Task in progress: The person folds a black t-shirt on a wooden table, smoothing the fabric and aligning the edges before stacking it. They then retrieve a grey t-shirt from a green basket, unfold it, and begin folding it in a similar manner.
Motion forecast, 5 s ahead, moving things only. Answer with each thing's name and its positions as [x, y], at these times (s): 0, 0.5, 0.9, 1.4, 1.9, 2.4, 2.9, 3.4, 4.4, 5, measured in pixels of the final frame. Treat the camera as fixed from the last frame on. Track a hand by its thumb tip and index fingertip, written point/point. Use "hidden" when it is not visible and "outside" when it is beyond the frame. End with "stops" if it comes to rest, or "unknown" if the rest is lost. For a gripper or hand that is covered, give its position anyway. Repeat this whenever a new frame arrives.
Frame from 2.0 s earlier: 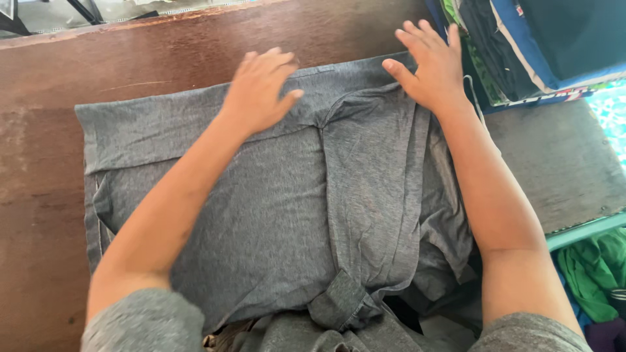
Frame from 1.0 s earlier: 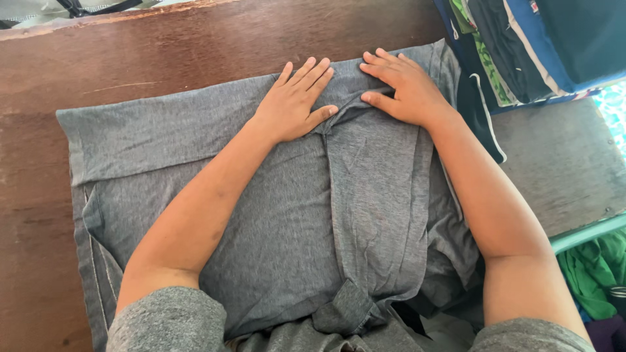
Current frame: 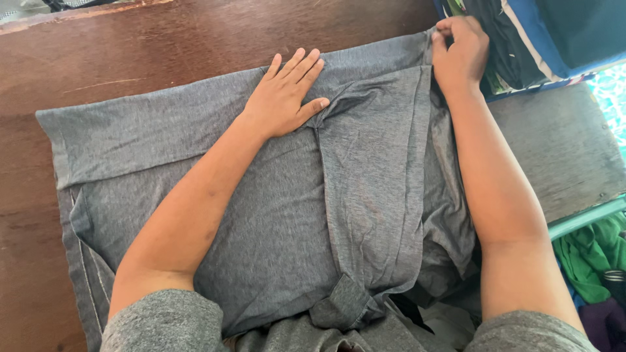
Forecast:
left hand: [327, 103]/[319, 60] [321, 102]/[315, 61] [223, 116]/[208, 75] [128, 125]/[100, 91] [187, 147]/[176, 126] [401, 261]/[412, 234] [372, 206]/[354, 192] [239, 132]/[237, 118] [171, 169]/[161, 142] [87, 123]/[93, 127]
right hand: [438, 35]/[442, 25] [405, 58]/[409, 52] [407, 58]/[411, 52] [408, 59]/[411, 53] [423, 53]/[419, 49] [431, 70]/[412, 53] [427, 70]/[411, 62] [411, 54]/[413, 49] [410, 51]/[409, 46] [410, 49]/[409, 47]

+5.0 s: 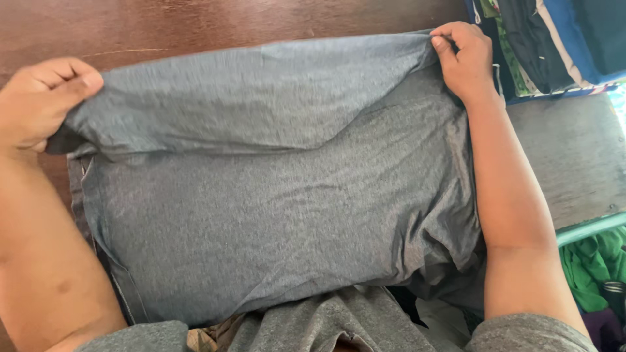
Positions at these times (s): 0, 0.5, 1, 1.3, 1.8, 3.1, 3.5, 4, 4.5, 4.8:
grey long-sleeved shirt: [279, 181] [284, 177] [290, 172] [286, 165] [288, 164] [281, 170] [278, 170] [276, 171] [276, 171] [281, 174]
left hand: [104, 84]/[108, 90] [103, 81]/[80, 78] [133, 74]/[114, 78] [103, 85]/[73, 91] [87, 87]/[67, 86] [176, 128]/[153, 77] [216, 103]/[198, 65] [234, 131]/[209, 64] [233, 131]/[208, 61] [235, 122]/[211, 62]
right hand: [438, 42]/[437, 39] [436, 41]/[436, 38] [434, 41]/[434, 38] [435, 39]/[434, 37] [315, 90]/[310, 73] [254, 142]/[243, 62] [254, 141]/[247, 63] [257, 137]/[262, 58] [334, 111]/[343, 43] [366, 69]/[377, 36]

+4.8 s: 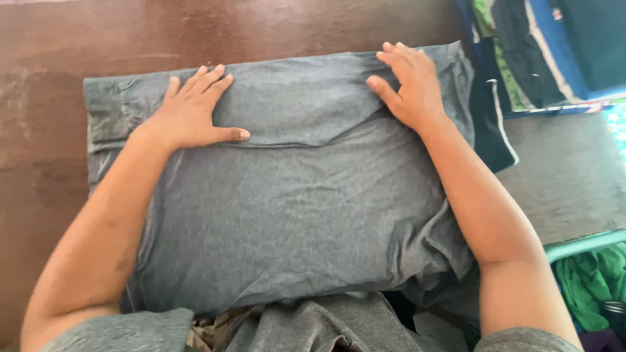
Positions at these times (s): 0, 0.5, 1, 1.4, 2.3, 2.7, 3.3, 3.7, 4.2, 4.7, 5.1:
grey long-sleeved shirt: [290, 183] [293, 176] stops
left hand: [248, 133]/[228, 76] [289, 61]/[280, 57] [283, 56]/[278, 55] [284, 56]/[279, 52] [316, 130]/[322, 74] [317, 132]/[323, 73] [319, 130]/[322, 69] [319, 129]/[321, 67] [279, 62]/[273, 57] [281, 77]/[283, 63] [267, 80]/[259, 62]
right hand: [373, 86]/[384, 55] [428, 55]/[436, 54] [438, 48]/[443, 47] [443, 50]/[447, 36] [402, 63]/[415, 52] [364, 98]/[369, 54] [364, 103]/[368, 58] [354, 114]/[356, 60] [354, 114]/[355, 63] [352, 114]/[354, 64] [361, 110]/[361, 68]

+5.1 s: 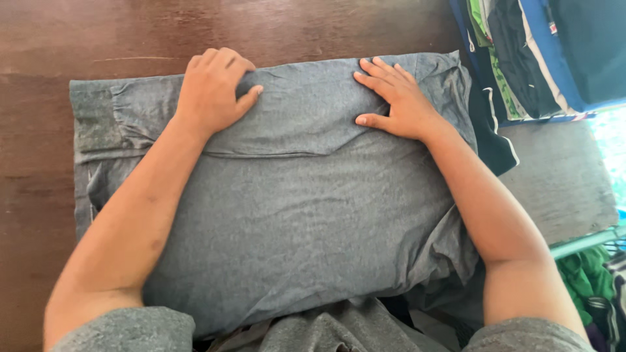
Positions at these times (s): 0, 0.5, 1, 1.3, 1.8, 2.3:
left hand: [262, 90]/[253, 72] [257, 78]/[252, 74] [252, 75]/[247, 77] [271, 94]/[272, 78] [300, 130]/[284, 75] [301, 129]/[283, 73]
right hand: [359, 121]/[358, 77] [292, 70]/[296, 64] [292, 71]/[302, 68] [292, 74]/[301, 69] [295, 82]/[298, 60] [384, 86]/[396, 51]

